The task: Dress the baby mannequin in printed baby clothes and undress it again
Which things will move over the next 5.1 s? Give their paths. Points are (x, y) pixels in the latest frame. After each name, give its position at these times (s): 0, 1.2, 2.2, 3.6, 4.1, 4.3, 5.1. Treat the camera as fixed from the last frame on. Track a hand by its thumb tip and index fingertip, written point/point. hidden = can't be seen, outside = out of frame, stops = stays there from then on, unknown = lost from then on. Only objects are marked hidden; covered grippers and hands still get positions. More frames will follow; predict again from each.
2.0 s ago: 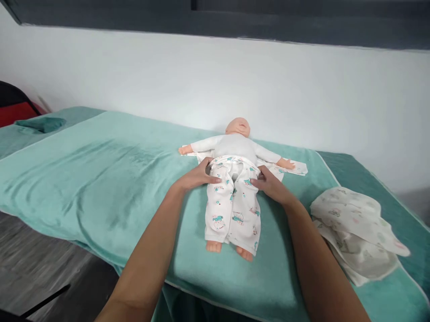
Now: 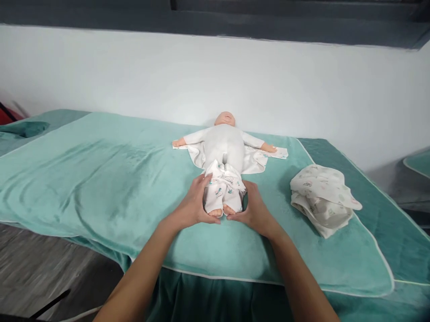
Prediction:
white baby pants with teal print: (224, 188) (212, 277) hidden hidden hidden hidden (189, 189)
left hand: (220, 223)/(211, 174) (177, 274)/(208, 248) unknown
right hand: (226, 216)/(238, 181) (255, 285)/(261, 253) unknown

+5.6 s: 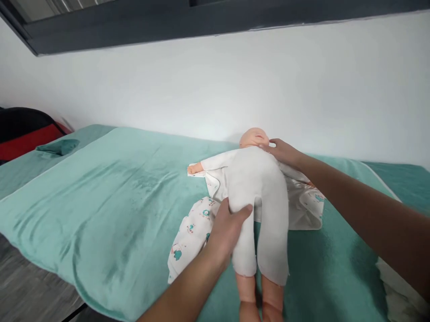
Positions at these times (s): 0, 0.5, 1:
baby mannequin: (257, 183) hidden (137, 152)
left hand: (251, 203)/(244, 196) (175, 163)/(182, 165) (147, 163)/(150, 162)
right hand: (260, 146)/(267, 143) (202, 127)/(213, 130) unknown

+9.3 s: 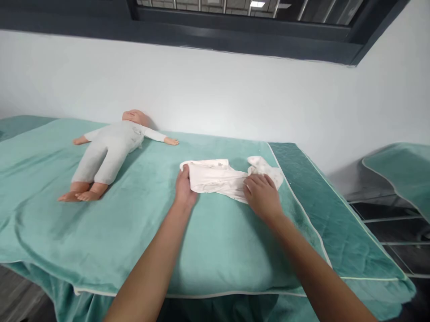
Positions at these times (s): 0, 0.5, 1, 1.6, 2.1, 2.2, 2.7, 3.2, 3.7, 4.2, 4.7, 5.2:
cream printed baby shirt: (222, 179) (219, 182) (219, 188) (233, 204) (236, 207) (233, 207) (239, 206) (170, 182) (175, 192) (183, 205) (191, 185) (188, 174)
cream printed baby pants: (265, 173) (257, 191) (253, 194) (319, 212) (328, 225) (285, 217) (279, 208) (285, 212) (296, 227) (298, 234) stops
left hand: (188, 163)/(194, 163) (165, 162)/(170, 159) (172, 160)/(167, 153) (186, 170)/(176, 155) (183, 175)/(183, 175) (196, 185)/(195, 186) (236, 203)/(230, 186) (143, 142)/(137, 139) (162, 174)/(158, 163) (175, 159)/(174, 170) (154, 141)/(170, 132) (148, 135)/(163, 118)
right hand: (246, 186)/(243, 185) (270, 199)/(260, 187) (260, 203)/(255, 199) (329, 203)/(320, 186) (318, 220)/(312, 208) (296, 219)/(297, 208) (273, 209)/(279, 207) (283, 209)/(291, 207) (286, 217)/(294, 207) (188, 164)/(185, 148) (220, 140)/(215, 134) (217, 152)/(223, 153)

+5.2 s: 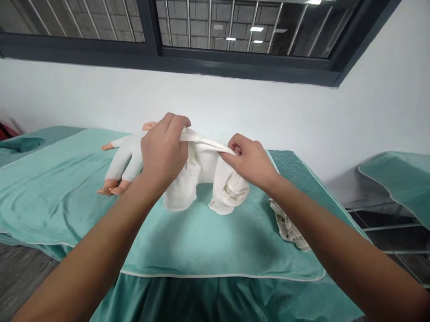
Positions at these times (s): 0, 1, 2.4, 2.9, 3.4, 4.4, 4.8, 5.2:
cream printed baby shirt: (205, 170) (208, 170) (210, 196) (211, 181) (212, 180) stops
left hand: (181, 141)/(191, 130) (160, 135)/(165, 123) (201, 173)/(197, 167) (200, 161)/(196, 155) (200, 161)/(196, 157) (200, 166)/(196, 161) (201, 174)/(196, 167) (200, 175)/(197, 167)
right hand: (226, 153)/(230, 155) (260, 153)/(252, 144) (213, 176)/(220, 170) (220, 166)/(225, 156) (221, 164)/(224, 158) (205, 169)/(212, 163) (204, 183)/(207, 174) (215, 196)/(217, 201)

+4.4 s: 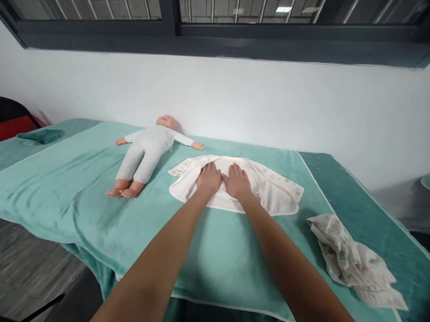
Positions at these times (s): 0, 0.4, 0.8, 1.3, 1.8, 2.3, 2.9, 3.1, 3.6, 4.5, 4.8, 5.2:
left hand: (219, 169)/(213, 162) (219, 178)/(213, 169) (218, 179)/(214, 169) (218, 177)/(214, 168) (218, 175)/(215, 167) (218, 175)/(215, 167) (217, 174)/(216, 167) (218, 174)/(217, 168) (217, 173)/(217, 168) (273, 196)/(264, 199) (268, 191)/(263, 192) (259, 188)/(259, 191)
right hand: (224, 173)/(231, 165) (223, 190)/(226, 179) (237, 209)/(238, 214) (284, 177)/(287, 173) (308, 177)/(310, 174) (267, 182)/(269, 175) (274, 169)/(274, 172) (272, 176)/(275, 181) (272, 175)/(273, 173) (260, 173)/(263, 172) (264, 165)/(268, 169) (268, 166)/(268, 165)

